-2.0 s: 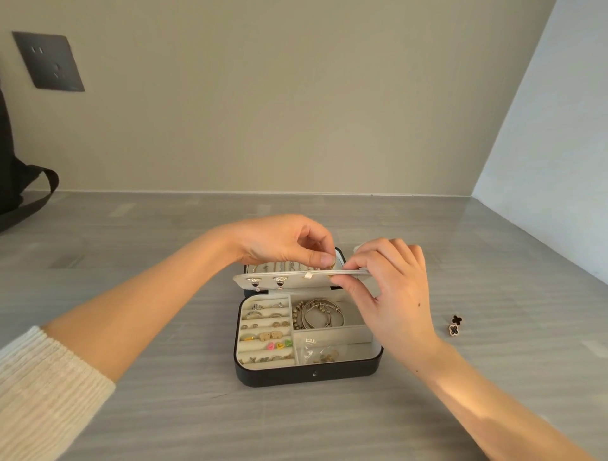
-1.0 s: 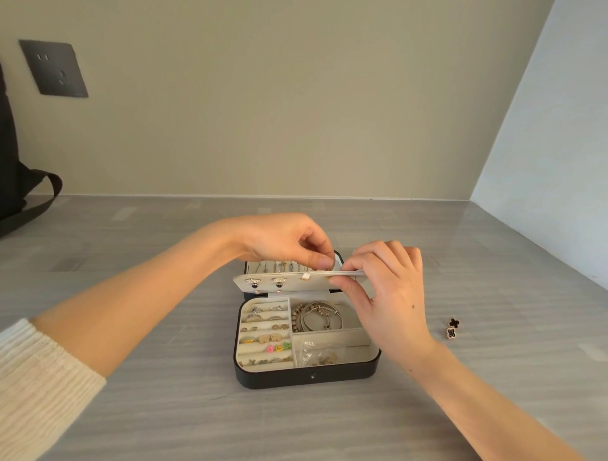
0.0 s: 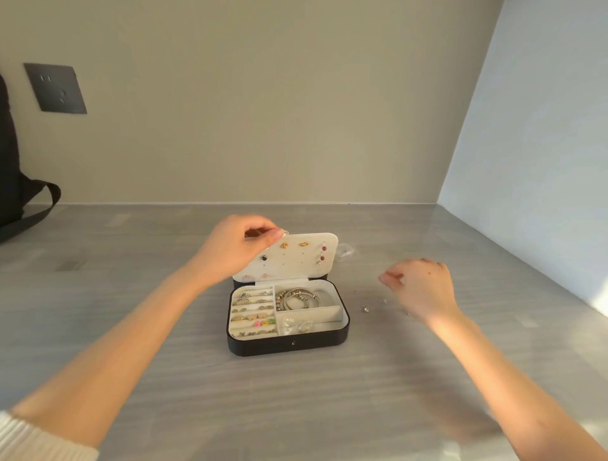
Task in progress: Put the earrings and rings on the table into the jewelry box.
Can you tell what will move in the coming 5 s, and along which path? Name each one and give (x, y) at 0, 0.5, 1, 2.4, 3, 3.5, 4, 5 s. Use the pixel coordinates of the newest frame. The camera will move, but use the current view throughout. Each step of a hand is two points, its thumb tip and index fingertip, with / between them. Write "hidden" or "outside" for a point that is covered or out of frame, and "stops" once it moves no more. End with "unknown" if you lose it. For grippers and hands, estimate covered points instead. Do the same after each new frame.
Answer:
silver drop earring: hidden (384, 302) (304, 251) (303, 242) (294, 249) stops
silver drop earring: (366, 309) (366, 309) (366, 309) (366, 309) (366, 309) (361, 307) (298, 248) (285, 241)
left hand: (283, 231)/(286, 237) (257, 223)/(264, 220) (240, 229)/(249, 236) (240, 243)/(252, 247) (238, 243)/(251, 241) (239, 242)/(252, 239) (238, 242)/(251, 246) (236, 241)/(249, 236)
right hand: (382, 270)/(384, 278) (383, 296)/(390, 301) (312, 243)/(310, 261) (306, 236)/(303, 244) (369, 281)/(379, 298) (364, 305)/(373, 305) (302, 243)/(297, 253) (293, 240)/(287, 255)

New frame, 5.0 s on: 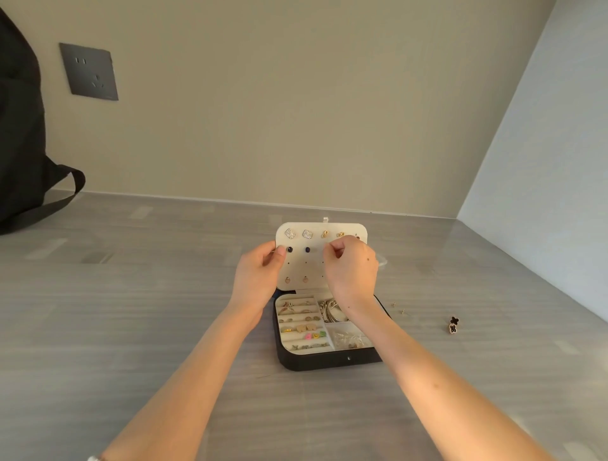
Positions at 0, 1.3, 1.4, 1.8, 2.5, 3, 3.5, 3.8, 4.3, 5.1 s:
black clover earring: (452, 329) hidden hidden hidden (303, 260) (300, 265) (307, 264) (292, 268) (290, 266) (295, 264)
left hand: (279, 245)/(291, 241) (283, 246)/(283, 233) (284, 249)/(276, 230) (281, 255)/(280, 243) (296, 250)/(310, 250) (299, 264)/(305, 266) (281, 256)/(287, 257) (273, 253)/(278, 251) stops
right hand: (336, 248)/(331, 264) (397, 267)/(402, 289) (439, 290)/(438, 308) (448, 327)/(442, 331) (306, 258)/(300, 256) (301, 263)/(295, 265) (307, 263)/(305, 263) (296, 261)/(291, 261) (293, 260)/(286, 261) (296, 262)/(291, 258)

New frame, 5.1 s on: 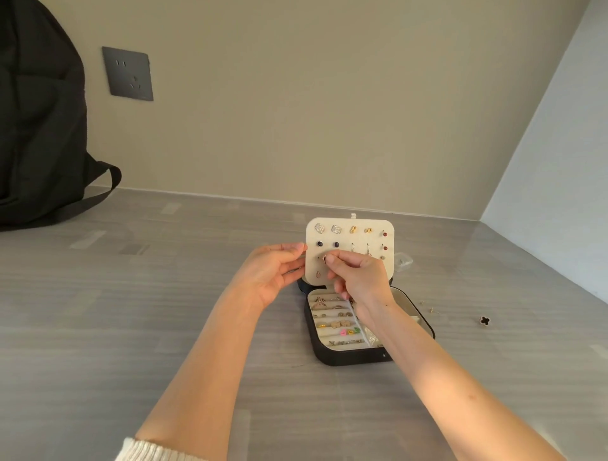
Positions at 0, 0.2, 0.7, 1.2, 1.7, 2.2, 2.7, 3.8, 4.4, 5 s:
left hand: (305, 250)/(307, 247) (305, 250)/(308, 247) (307, 252)/(311, 249) (308, 272)/(309, 270) (327, 276)/(327, 274) (325, 280)/(330, 279) (326, 278)/(328, 278) (330, 275)/(332, 274) (330, 276)/(329, 270) (330, 274)/(328, 277)
right hand: (327, 257)/(322, 253) (327, 256)/(323, 251) (322, 258)/(339, 207) (327, 274)/(353, 268) (330, 275)/(355, 273) (331, 272)/(356, 274) (332, 272)/(358, 277) (333, 270)/(357, 275) stops

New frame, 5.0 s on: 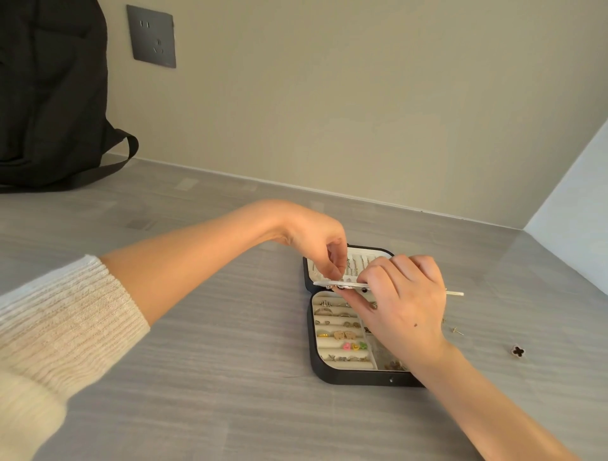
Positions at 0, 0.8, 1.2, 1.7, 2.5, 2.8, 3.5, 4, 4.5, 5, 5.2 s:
black jewelry box with white earring panel: (359, 316) (381, 306) (379, 302) (382, 303) (377, 302) (377, 302) (373, 300) (365, 300) (365, 302) (364, 312) (362, 312)
black clover earring: (519, 352) (519, 352) (519, 352) (484, 300) (375, 238) (391, 230) (359, 268) (352, 266) (351, 260) (358, 279) hidden
left hand: (340, 277)/(338, 279) (336, 243)/(333, 242) (333, 231)/(334, 226) (341, 231)/(364, 217) (368, 232)/(371, 237) (352, 221)/(357, 228) (350, 221)/(353, 224) (349, 224)/(348, 225) (354, 225)/(351, 227) (331, 224)/(330, 223) (332, 254)/(333, 255)
right hand: (340, 271)/(371, 278) (493, 295)/(479, 292) (530, 330)/(509, 339) (480, 298)/(474, 302) (369, 238)/(364, 238) (378, 233)/(374, 232) (363, 265)/(356, 263) (357, 263)/(347, 260) (357, 258)/(385, 228) (354, 270)/(389, 264) (358, 276)/(392, 277)

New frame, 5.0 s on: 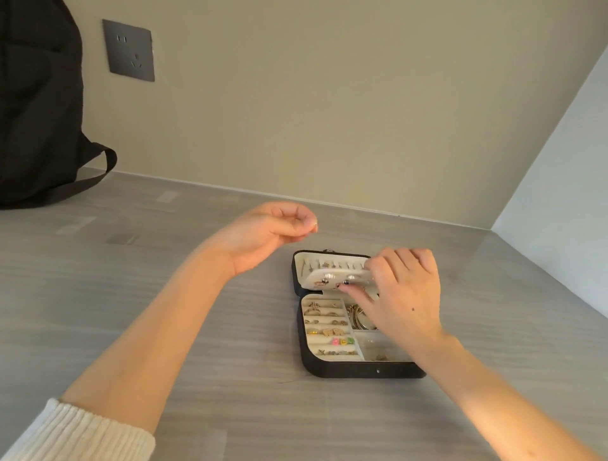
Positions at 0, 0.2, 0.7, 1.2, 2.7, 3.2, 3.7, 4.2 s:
black jewelry box with white earring panel: (351, 314) (350, 314) (352, 315) (351, 315) (352, 314) (352, 316) (354, 315) (366, 303)
black clover earring: (344, 283) hidden hidden hidden hidden hidden (351, 282) (336, 264)
left hand: (317, 232)/(316, 231) (319, 261)/(320, 261) (341, 280)/(344, 279) (340, 284)/(345, 285) (347, 285)/(347, 281) (347, 280)/(344, 280) (325, 259)/(341, 266) (314, 262)/(319, 263)
right hand: (340, 275)/(372, 267) (344, 280)/(375, 280) (346, 279)/(377, 282) (347, 276)/(379, 283) (349, 274)/(381, 282) (346, 276)/(379, 280) (345, 273)/(377, 269) (371, 256)/(391, 227)

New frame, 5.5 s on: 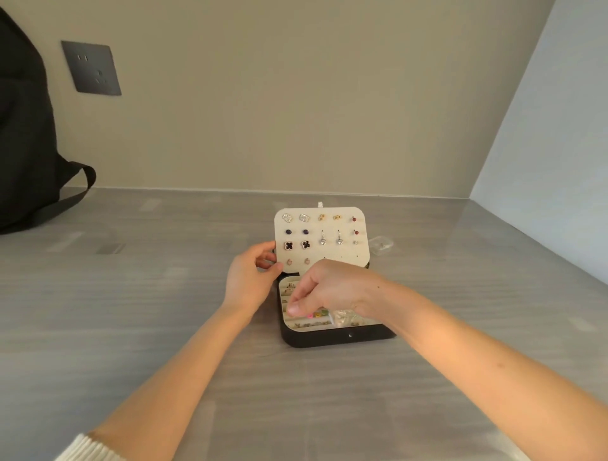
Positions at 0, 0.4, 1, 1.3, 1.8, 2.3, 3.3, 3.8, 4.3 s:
tiny stud earring: hidden hidden hidden (398, 283) (354, 284) (296, 313) hidden hidden hidden
small clear plastic case: (381, 244) (381, 244) (381, 244) (381, 244) (381, 244) (381, 244) (381, 243) (371, 293) (374, 309)
left hand: (280, 264)/(281, 241) (281, 263)/(283, 241) (280, 262)/(282, 240) (281, 262)/(280, 240) (280, 262)/(280, 241) (281, 263)/(283, 241) (279, 263)/(282, 248) (279, 264)/(285, 253) (282, 263)/(291, 252)
right hand: (286, 313)/(285, 311) (285, 319)/(283, 313) (406, 273)/(418, 283) (398, 279)/(394, 276) (350, 276)/(345, 281) (290, 314)/(292, 313) (382, 249)/(367, 226) (370, 307)/(361, 286) (368, 309)/(363, 300)

